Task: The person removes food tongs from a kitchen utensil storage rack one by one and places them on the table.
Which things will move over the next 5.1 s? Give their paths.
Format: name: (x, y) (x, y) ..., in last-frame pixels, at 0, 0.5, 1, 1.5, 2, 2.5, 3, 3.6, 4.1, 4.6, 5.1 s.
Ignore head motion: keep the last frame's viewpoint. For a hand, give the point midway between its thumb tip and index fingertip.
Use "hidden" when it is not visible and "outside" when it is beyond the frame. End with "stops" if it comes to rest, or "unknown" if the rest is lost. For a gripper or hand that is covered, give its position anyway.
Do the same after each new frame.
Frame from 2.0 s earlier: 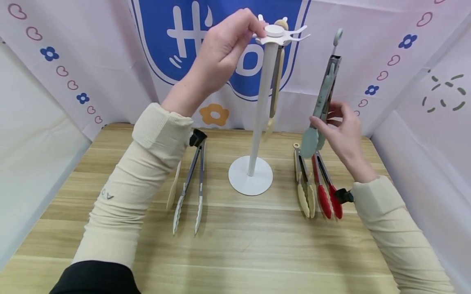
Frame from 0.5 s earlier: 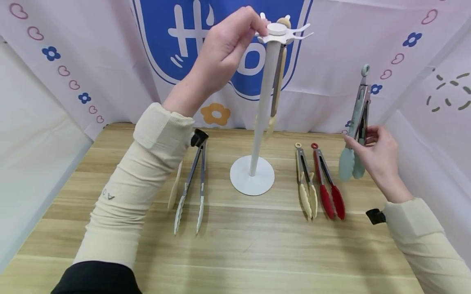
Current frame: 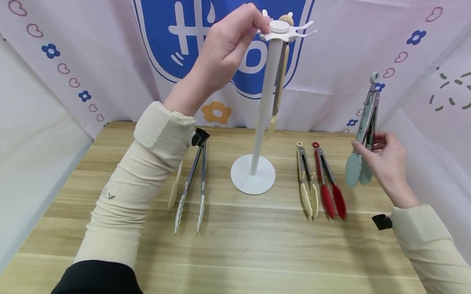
mint green silicone tongs: (365, 135) (368, 144) (366, 158) (356, 166) (348, 169) (346, 173) (344, 176) (341, 178) stops
right hand: (357, 139) (361, 148) (359, 159) (352, 165) (344, 170) (340, 173) (339, 180) (338, 181) (338, 181) (328, 150) (315, 126)

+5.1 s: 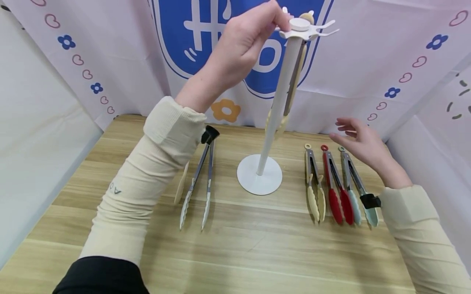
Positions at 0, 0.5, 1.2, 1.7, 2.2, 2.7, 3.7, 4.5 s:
beige silicone tongs: (294, 81) (294, 81) (294, 81) (294, 81) (294, 81) (298, 82) (301, 83) (316, 82)
right hand: (327, 128) (320, 112) (304, 103) (293, 101) (284, 103) (280, 103) (283, 103) (298, 98)

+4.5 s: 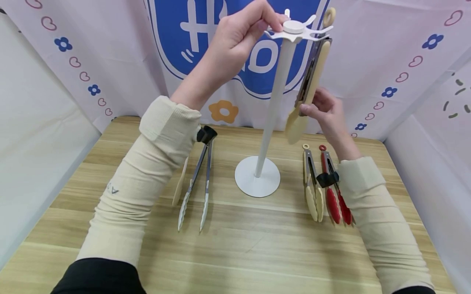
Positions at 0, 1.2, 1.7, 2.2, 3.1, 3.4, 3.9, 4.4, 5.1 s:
beige silicone tongs: (311, 83) (349, 98) (361, 111) (374, 122) (384, 147) (383, 155) (379, 168) (376, 175) (372, 182)
right hand: (295, 99) (335, 108) (350, 116) (363, 126) (373, 148) (372, 154) (368, 165) (366, 171) (364, 178)

